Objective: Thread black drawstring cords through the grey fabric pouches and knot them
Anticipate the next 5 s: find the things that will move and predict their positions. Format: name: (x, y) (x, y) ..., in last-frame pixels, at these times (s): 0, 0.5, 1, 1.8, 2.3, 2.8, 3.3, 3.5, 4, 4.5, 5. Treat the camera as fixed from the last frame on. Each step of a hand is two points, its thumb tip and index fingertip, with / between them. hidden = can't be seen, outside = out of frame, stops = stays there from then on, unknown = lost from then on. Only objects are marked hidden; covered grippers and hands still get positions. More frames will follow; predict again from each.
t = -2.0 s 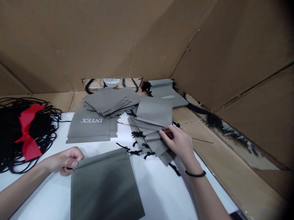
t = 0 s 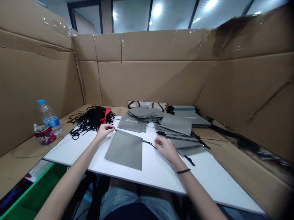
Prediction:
grey fabric pouch: (125, 150) (126, 149) (128, 148) (126, 150) (128, 149) (128, 147) (130, 152) (129, 151) (133, 152) stops
left hand: (115, 129)/(115, 128) (115, 130)/(115, 127) (113, 131)/(113, 129) (113, 132)/(113, 129) (113, 129)/(112, 125) (109, 125)/(107, 123) (113, 132)/(112, 131) stops

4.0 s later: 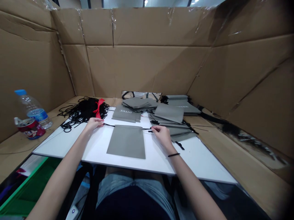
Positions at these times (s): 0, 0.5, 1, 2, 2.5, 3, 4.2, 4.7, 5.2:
left hand: (104, 124)/(104, 121) (105, 123)/(104, 121) (105, 124)/(104, 122) (104, 125)/(103, 122) (104, 125)/(103, 122) (104, 124)/(103, 121) (103, 125)/(104, 123) (106, 128)/(109, 124) (106, 125)/(110, 120)
right hand: (153, 129)/(151, 129) (152, 129)/(150, 128) (152, 130)/(150, 129) (156, 134)/(152, 135) (153, 136)/(152, 136) (156, 131)/(154, 132) (159, 130)/(158, 131) stops

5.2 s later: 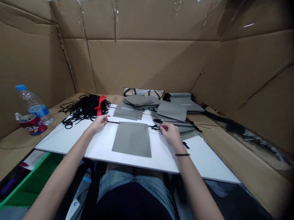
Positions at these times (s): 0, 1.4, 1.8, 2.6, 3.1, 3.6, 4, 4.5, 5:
grey fabric pouch: (132, 139) (129, 141) (129, 142) (133, 146) stops
left hand: (107, 122)/(111, 117) (105, 122)/(109, 120) (103, 122)/(110, 120) (111, 126)/(114, 122) (111, 125)/(113, 123) (111, 126)/(114, 124) (112, 125)/(114, 125) (109, 124)/(112, 124) (112, 125)/(114, 125)
right hand: (161, 127)/(159, 128) (161, 130)/(159, 132) (129, 124)/(128, 124) (113, 127)/(115, 126) (117, 127)/(115, 128) (116, 127)/(115, 128) (118, 129)/(115, 127) (121, 129)/(115, 126) (119, 127)/(116, 127)

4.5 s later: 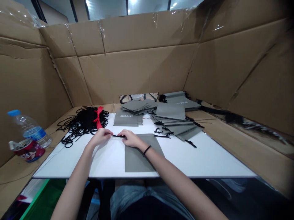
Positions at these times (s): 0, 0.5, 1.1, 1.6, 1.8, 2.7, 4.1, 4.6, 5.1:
left hand: (111, 136)/(114, 136) (114, 137)/(116, 136) (112, 137)/(116, 136) (113, 136)/(116, 134) (114, 138)/(116, 136) (119, 135)/(117, 140) (120, 136)/(120, 138) (120, 134)/(121, 134) (120, 135)/(122, 135)
right hand: (124, 139)/(117, 136) (121, 137)/(118, 138) (125, 136)/(120, 136) (122, 137)/(120, 137) (121, 137)/(120, 138) (121, 131)/(121, 135) (122, 136)/(122, 138) stops

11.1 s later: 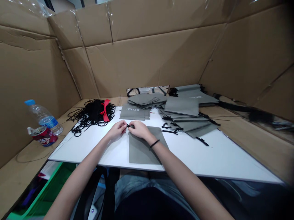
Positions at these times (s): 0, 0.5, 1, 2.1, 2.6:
left hand: (127, 126)/(126, 128) (125, 124)/(122, 125) (127, 124)/(124, 128) (127, 125)/(122, 131) (126, 125)/(119, 131)

